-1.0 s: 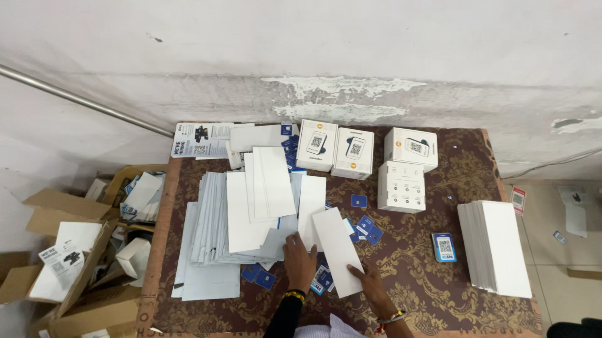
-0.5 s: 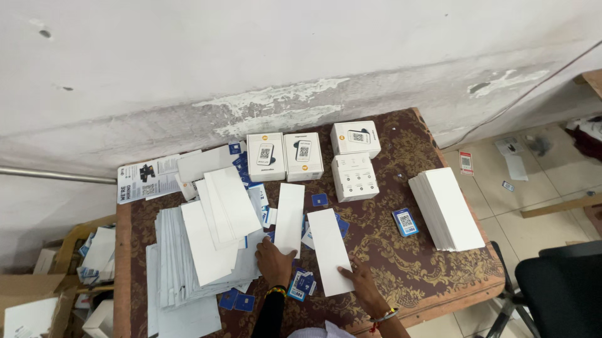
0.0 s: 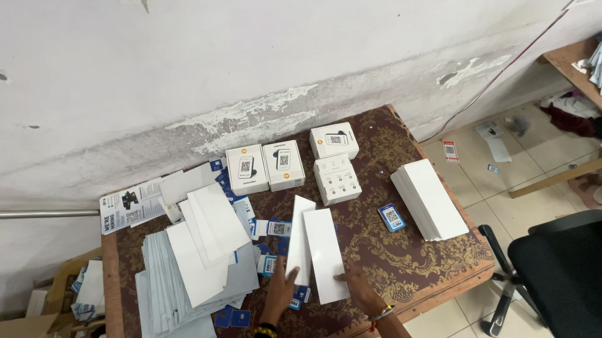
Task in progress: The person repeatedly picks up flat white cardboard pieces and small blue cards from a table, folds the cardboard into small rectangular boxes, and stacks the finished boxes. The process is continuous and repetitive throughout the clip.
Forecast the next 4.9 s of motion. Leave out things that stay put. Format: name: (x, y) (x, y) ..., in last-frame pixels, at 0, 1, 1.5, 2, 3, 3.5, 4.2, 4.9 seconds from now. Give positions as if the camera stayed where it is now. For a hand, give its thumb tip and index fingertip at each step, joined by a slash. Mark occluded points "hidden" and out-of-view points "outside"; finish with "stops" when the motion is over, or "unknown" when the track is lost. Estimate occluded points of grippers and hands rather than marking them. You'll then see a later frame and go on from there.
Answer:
white cardboard piece: (325, 255) (383, 246) (398, 217) (438, 185) (438, 197) (433, 196) stops
white cardboard piece: (299, 239) (390, 243) (411, 212) (452, 179) hidden hidden hidden hidden
left hand: (300, 268)/(282, 255) (398, 260)/(390, 250) (421, 228)/(418, 229) (459, 202)/(431, 191) (455, 166)/(417, 174) (441, 161)/(417, 148) (436, 155)/(404, 152) (328, 307)/(304, 300)
right hand: (334, 276)/(337, 258) (384, 264)/(393, 227) (421, 248)/(429, 207) (451, 208)/(478, 186) (447, 178)/(446, 170) (501, 217)/(475, 222) (498, 200)/(481, 209) (359, 278)/(351, 261)

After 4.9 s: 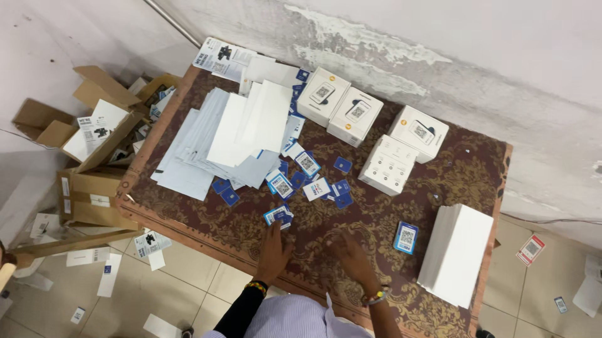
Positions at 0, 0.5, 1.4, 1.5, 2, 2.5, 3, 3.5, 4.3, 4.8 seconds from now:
white cardboard piece: (271, 116) (271, 116) (278, 113) (281, 115) (275, 134) (335, 233) (342, 256) (422, 248) (471, 240) (471, 253)
left hand: (292, 242)/(281, 221) (254, 181)/(246, 164) (282, 139)/(255, 114) (284, 139)/(257, 115) (268, 162)/(248, 136) (298, 248)/(319, 218) (332, 256)/(348, 251) (410, 286)/(419, 281) (455, 271)/(468, 245) (406, 271)/(421, 246)
right hand: (331, 246)/(339, 231) (277, 220)/(292, 208) (274, 207)/(290, 202) (274, 207)/(291, 202) (287, 203)/(294, 206) (313, 226)/(343, 210) (336, 251)/(370, 245) (427, 280)/(479, 275) (468, 255)/(509, 266) (408, 258)/(422, 244)

